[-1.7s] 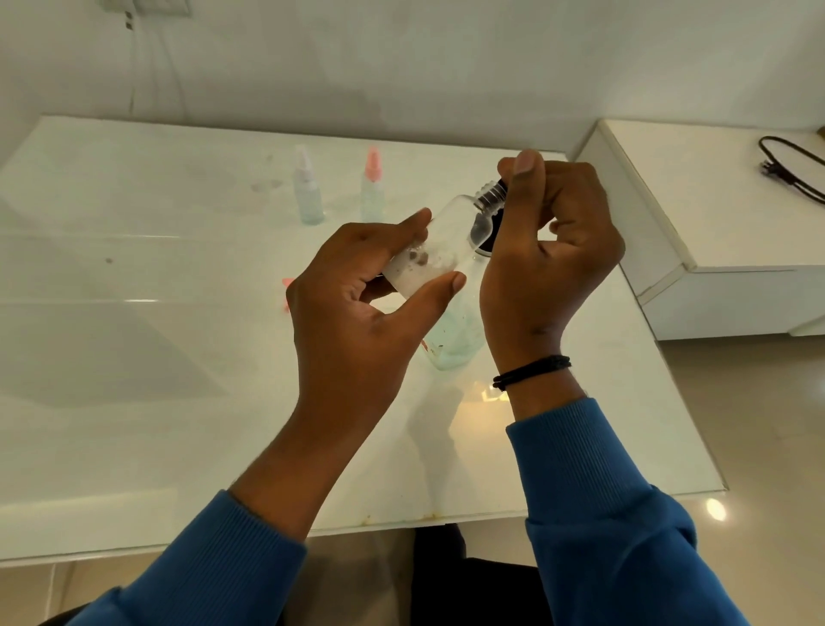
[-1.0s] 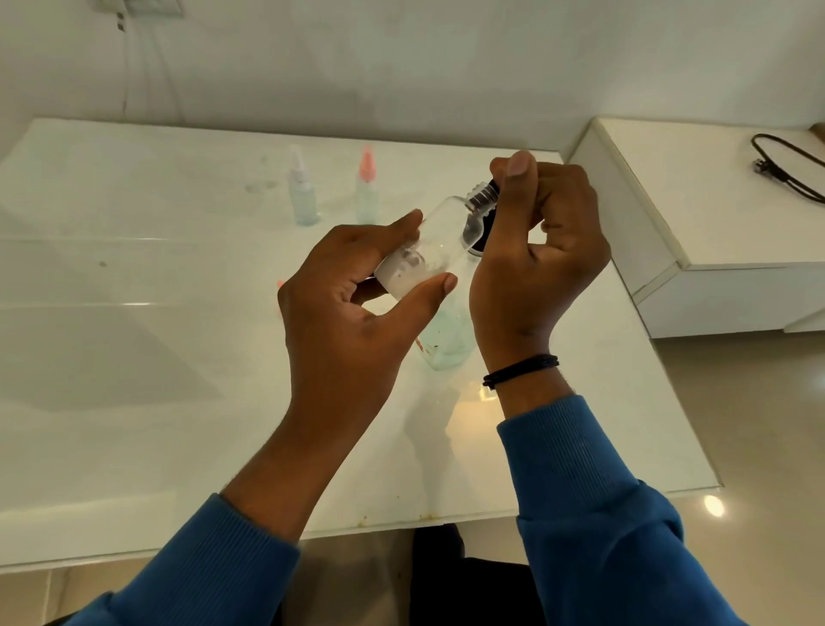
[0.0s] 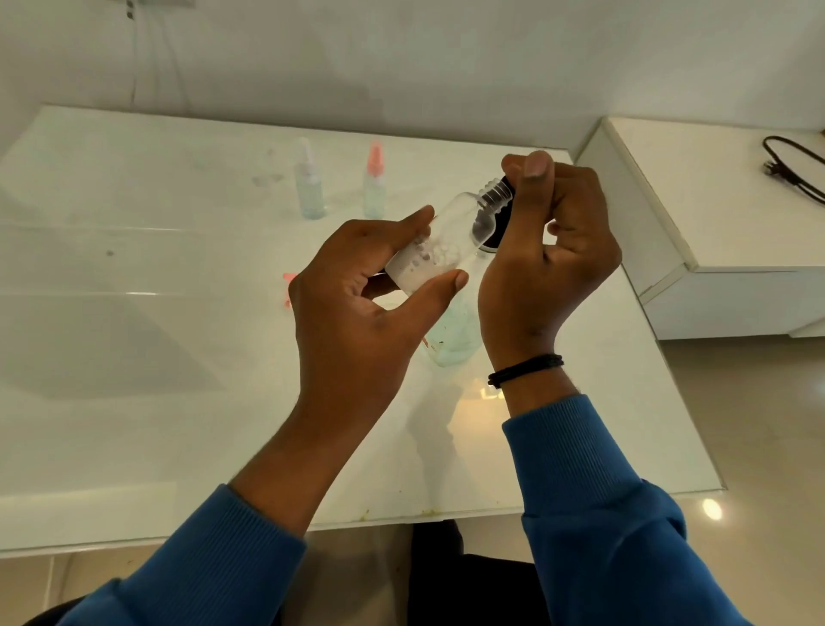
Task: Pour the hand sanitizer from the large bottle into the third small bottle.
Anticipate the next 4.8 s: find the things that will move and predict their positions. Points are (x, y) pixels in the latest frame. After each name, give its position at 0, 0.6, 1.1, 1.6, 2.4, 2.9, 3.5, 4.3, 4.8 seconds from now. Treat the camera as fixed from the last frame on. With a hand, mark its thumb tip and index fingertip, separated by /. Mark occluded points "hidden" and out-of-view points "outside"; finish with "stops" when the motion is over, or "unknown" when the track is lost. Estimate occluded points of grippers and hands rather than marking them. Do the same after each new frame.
right hand: (544, 163)/(513, 177) (551, 152)/(519, 184) (548, 159)/(518, 173) (555, 147)/(519, 179) (543, 155)/(512, 183) (553, 151)/(518, 179) (549, 154)/(513, 180) (554, 141)/(520, 169) (550, 152)/(516, 180)

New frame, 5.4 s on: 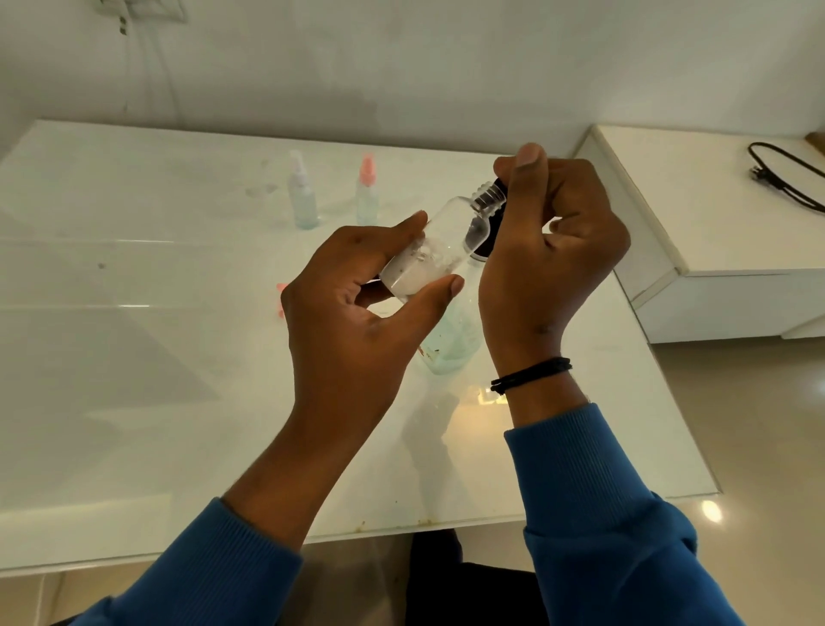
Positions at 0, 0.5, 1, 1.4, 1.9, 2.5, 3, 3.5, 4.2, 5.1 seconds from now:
right hand: (541, 158)/(508, 187) (534, 166)/(500, 191) (540, 156)/(508, 187) (532, 165)/(500, 197) (521, 168)/(495, 202) (526, 174)/(498, 208) (532, 156)/(497, 191) (529, 166)/(500, 204) (529, 162)/(502, 200) (540, 152)/(507, 189)

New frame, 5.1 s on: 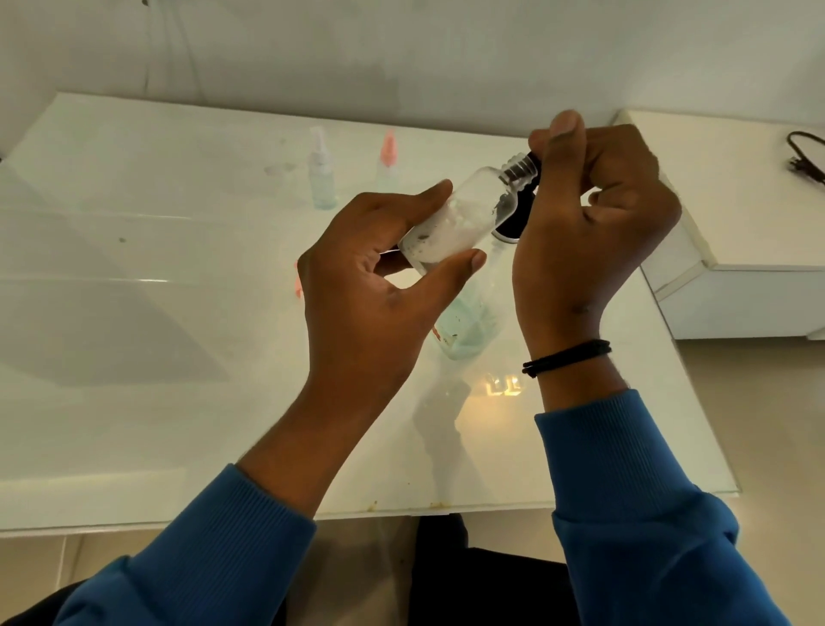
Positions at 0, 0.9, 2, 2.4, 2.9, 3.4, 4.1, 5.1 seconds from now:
right hand: (579, 125)/(540, 166) (577, 133)/(539, 172) (574, 133)/(539, 174) (569, 140)/(534, 182) (573, 131)/(538, 171) (568, 147)/(534, 181) (570, 141)/(534, 176) (576, 142)/(537, 172)

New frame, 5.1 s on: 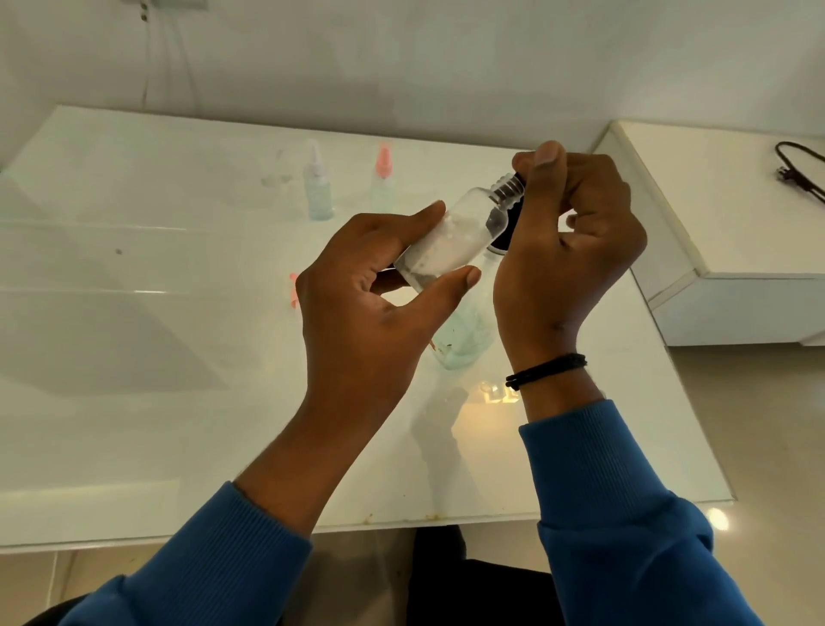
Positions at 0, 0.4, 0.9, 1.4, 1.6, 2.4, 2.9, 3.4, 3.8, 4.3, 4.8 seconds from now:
right hand: (563, 158)/(526, 186) (563, 145)/(526, 177) (558, 159)/(524, 184) (568, 144)/(529, 175) (562, 155)/(531, 176) (573, 142)/(532, 173) (559, 156)/(525, 190) (567, 145)/(533, 178) (561, 152)/(528, 189) (567, 146)/(531, 181) (557, 160)/(523, 193)

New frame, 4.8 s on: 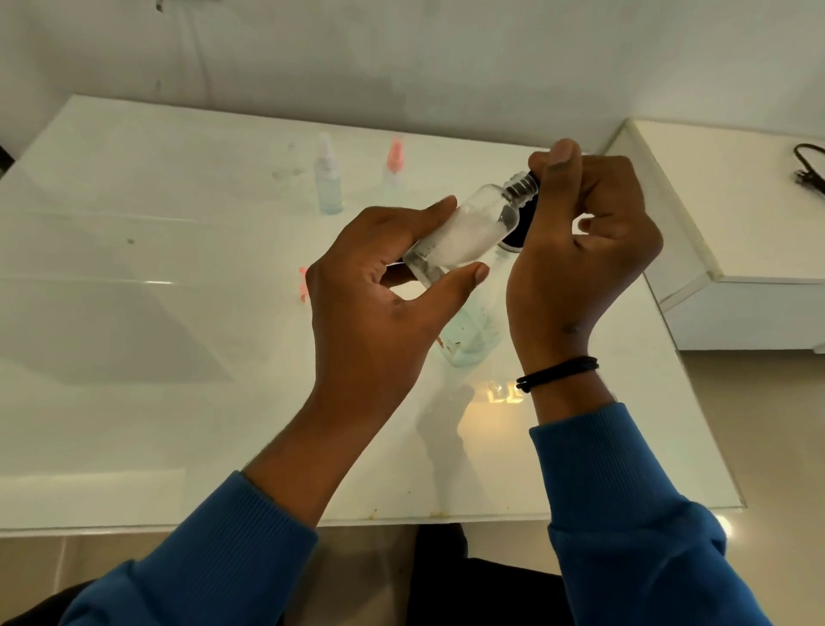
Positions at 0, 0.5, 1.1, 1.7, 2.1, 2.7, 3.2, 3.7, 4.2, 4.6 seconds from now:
right hand: (575, 155)/(539, 188) (587, 143)/(545, 182) (584, 147)/(544, 182) (577, 146)/(541, 182) (583, 136)/(543, 174) (575, 143)/(538, 177) (583, 136)/(541, 169) (571, 156)/(538, 188) (577, 145)/(538, 176) (580, 142)/(541, 174)

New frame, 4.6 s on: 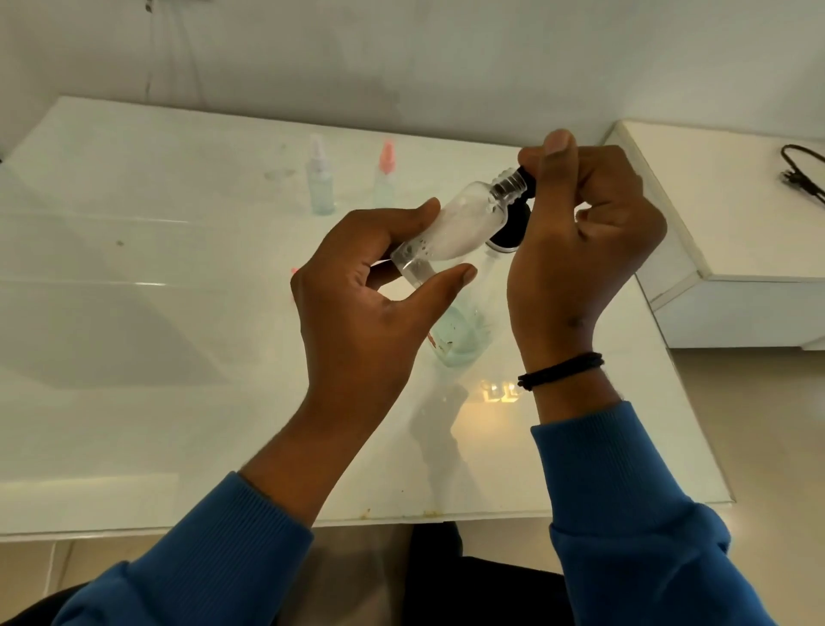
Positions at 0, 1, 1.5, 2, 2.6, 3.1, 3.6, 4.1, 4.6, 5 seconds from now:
right hand: (569, 143)/(531, 174) (561, 150)/(526, 184) (563, 144)/(529, 177) (558, 156)/(525, 188) (558, 162)/(526, 189) (567, 147)/(529, 182) (561, 155)/(525, 188) stops

